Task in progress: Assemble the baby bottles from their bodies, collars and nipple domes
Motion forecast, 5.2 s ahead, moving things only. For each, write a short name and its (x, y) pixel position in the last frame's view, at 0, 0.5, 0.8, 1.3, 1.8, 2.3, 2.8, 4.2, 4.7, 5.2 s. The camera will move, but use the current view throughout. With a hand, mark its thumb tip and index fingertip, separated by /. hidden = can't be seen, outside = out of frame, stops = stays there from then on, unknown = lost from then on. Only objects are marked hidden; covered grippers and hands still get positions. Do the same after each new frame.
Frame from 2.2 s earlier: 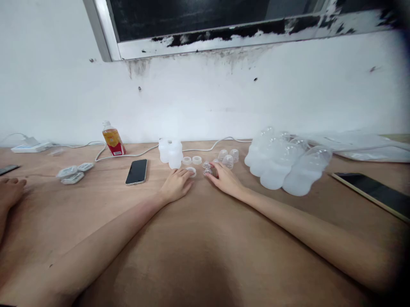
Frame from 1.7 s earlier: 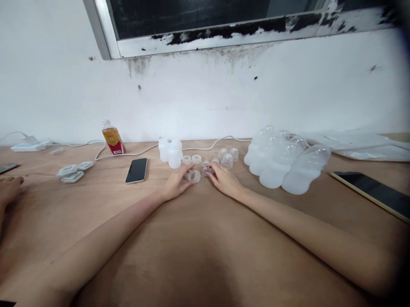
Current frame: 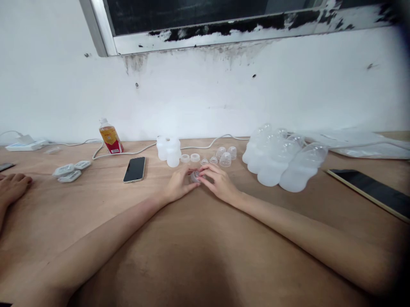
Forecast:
white screw collar: (194, 176) (199, 176) (199, 177) (199, 178) (199, 179) (198, 178) (197, 180) (197, 178) (198, 180) (203, 171)
left hand: (199, 184)/(198, 170) (201, 183)/(199, 168) (198, 178)/(199, 174) (199, 177)/(197, 174) (199, 179)/(197, 176) (195, 178)/(194, 175) (195, 180)/(195, 177) (197, 181)/(196, 176) (196, 179)/(196, 177) (178, 154)/(165, 146)
right hand: (200, 179)/(197, 179) (199, 175)/(201, 173) (198, 176)/(198, 174) (198, 176)/(197, 176) (198, 176)/(197, 177) (198, 177)/(195, 175) (199, 179)/(195, 178) (200, 179)/(196, 175) (200, 177)/(194, 175) (202, 171)/(199, 163)

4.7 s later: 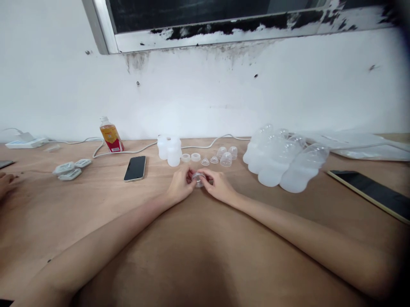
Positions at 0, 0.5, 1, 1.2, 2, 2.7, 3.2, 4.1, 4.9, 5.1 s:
frosted bottle body: (174, 153) (174, 150) (188, 166) (190, 167) (189, 178) (192, 172) (199, 175) (192, 169) (189, 167) (193, 170)
white screw collar: (199, 179) (205, 170) (206, 166) (209, 164) (208, 170) (208, 170) (212, 176) (204, 165) (202, 161) (205, 165)
clear silicone nipple: (199, 180) (204, 169) (207, 164) (210, 162) (214, 169) (214, 170) (212, 167) (209, 163) (206, 159) (210, 164)
left hand: (196, 179)/(196, 177) (179, 153)/(166, 145) (193, 173)/(187, 162) (196, 175)/(191, 162) (193, 171)/(194, 178) (196, 181)/(196, 165) (190, 175)/(199, 167) (194, 177)/(191, 163) (195, 175)/(191, 164) (196, 179)/(193, 164)
right hand: (201, 177)/(194, 174) (203, 170)/(200, 163) (210, 164)/(211, 157) (212, 163)/(211, 158) (210, 178)/(205, 164) (208, 177)/(202, 165) (205, 166)/(207, 179) (226, 160)/(223, 152) stops

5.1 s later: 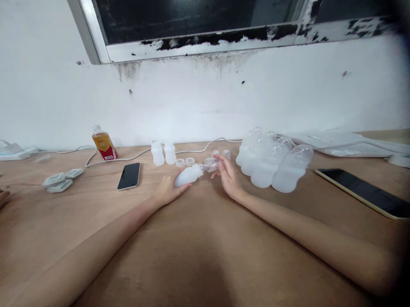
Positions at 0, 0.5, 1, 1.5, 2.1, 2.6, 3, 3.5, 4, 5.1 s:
frosted bottle body: (186, 176) (188, 178) (189, 182) (210, 178) (235, 160) stops
white screw collar: (198, 171) (199, 172) (202, 176) (219, 161) (236, 146) (239, 148) stops
white screw collar: (190, 161) (190, 161) (190, 161) (190, 161) (190, 161) (190, 161) (190, 161) (190, 161) (189, 171) (187, 179)
clear silicone nipple: (203, 169) (205, 169) (207, 174) (223, 155) hidden hidden hidden hidden hidden hidden
clear silicone nipple: (208, 164) (208, 164) (208, 164) (208, 164) (208, 164) (208, 164) (208, 164) (207, 165) (209, 164) (204, 177)
clear dome cap: (211, 165) (206, 169) (207, 174) (223, 155) (237, 140) (241, 142) stops
left hand: (190, 184)/(187, 169) (190, 185)/(189, 170) (194, 189)/(192, 175) (200, 189)/(197, 168) (189, 188)/(191, 181) (192, 208)/(198, 187) unknown
right hand: (219, 162)/(213, 157) (214, 168)/(207, 162) (207, 179)/(200, 169) (220, 162)/(214, 149) (231, 147)/(233, 139) (203, 195)/(196, 179) (202, 204)/(194, 190) (206, 173)/(206, 162) (211, 161)/(210, 162) (203, 180)/(200, 175)

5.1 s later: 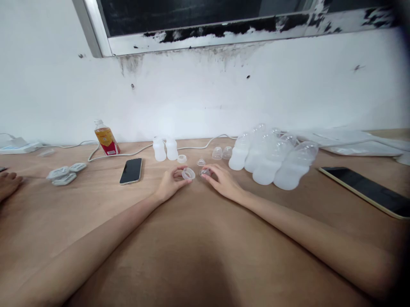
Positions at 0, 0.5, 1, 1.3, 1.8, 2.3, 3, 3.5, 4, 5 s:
white screw collar: (188, 174) (191, 177) (192, 177) (197, 179) stops
clear silicone nipple: (206, 172) (207, 171) (196, 176) (198, 179) (198, 178) (197, 179) (198, 178) (198, 180) stops
left hand: (192, 181)/(188, 169) (195, 184)/(192, 170) (197, 185)/(195, 171) (198, 188)/(200, 173) (197, 183)/(197, 174) (196, 179)/(196, 177) (195, 181)/(194, 178) (195, 182)/(194, 180) (194, 183)/(192, 180) (193, 180)/(193, 180)
right hand: (204, 176)/(202, 171) (206, 175)/(205, 162) (200, 181)/(192, 176) (198, 179)/(193, 171) (199, 177)/(194, 171) (197, 179)/(193, 176) (197, 177)/(195, 176) (196, 180)/(194, 180) (195, 178)/(192, 178) (197, 177)/(190, 175)

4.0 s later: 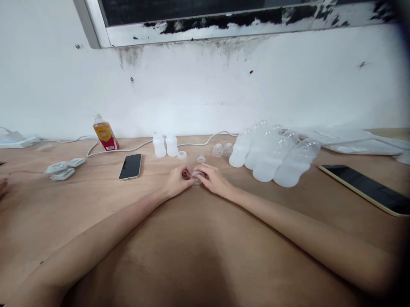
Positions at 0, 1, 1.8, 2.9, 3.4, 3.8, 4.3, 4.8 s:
frosted bottle body: (172, 145) (172, 145) (172, 145) (172, 145) (172, 145) (172, 145) (172, 145) (185, 165)
white screw collar: (197, 176) (196, 176) (196, 176) (195, 178) (196, 178) (196, 178) (202, 170) (203, 167)
clear silicone nipple: (197, 176) (196, 177) (196, 177) (195, 179) (196, 179) (196, 178) (202, 168) (203, 163)
left hand: (194, 179)/(192, 177) (193, 176)/(193, 176) (195, 179)/(194, 177) (194, 183)/(194, 179) (194, 181)/(194, 178) (194, 179)/(194, 178) (178, 144)/(174, 130) (190, 166)/(177, 147)
right hand: (195, 174)/(192, 174) (197, 173)/(190, 171) (198, 176)/(193, 176) (199, 181)/(190, 175) (200, 180)/(190, 175) (198, 175)/(194, 175) (201, 173)/(196, 163) (206, 163)/(205, 155)

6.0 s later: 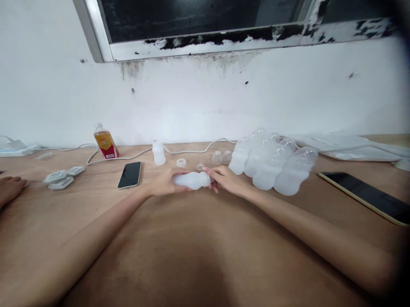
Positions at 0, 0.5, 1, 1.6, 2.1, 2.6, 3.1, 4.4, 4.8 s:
frosted bottle body: (190, 180) (191, 180) (189, 180) (181, 172) (177, 168) (176, 168) (173, 166) (183, 185) (177, 193)
white screw collar: (206, 179) (206, 179) (203, 177) (192, 167) (187, 161) (185, 161) (182, 158) (198, 179) (198, 183)
clear silicone nipple: (209, 169) (209, 172) (209, 176) (199, 166) (192, 159) (190, 157) (187, 151) (204, 176) (205, 181)
clear dome cap: (227, 157) (227, 157) (227, 157) (227, 157) (227, 157) (227, 157) hidden (209, 176) (209, 180)
clear dome cap: (217, 157) (217, 157) (217, 157) (217, 157) (217, 157) (207, 160) stops
left hand: (190, 190)/(195, 175) (190, 188)/(195, 171) (191, 188)/(194, 171) (181, 178)/(181, 165) (181, 175)/(176, 163) (180, 174)/(175, 163) (179, 171)/(173, 161) (188, 189)/(189, 178) (182, 182)/(190, 192)
right hand: (205, 171)/(205, 184) (205, 170)/(204, 190) (201, 175)/(203, 177) (202, 160)/(204, 156) (195, 159)/(196, 156) (208, 163)/(205, 155) (210, 151)/(212, 148) (208, 183)/(199, 169) (207, 187)/(195, 173)

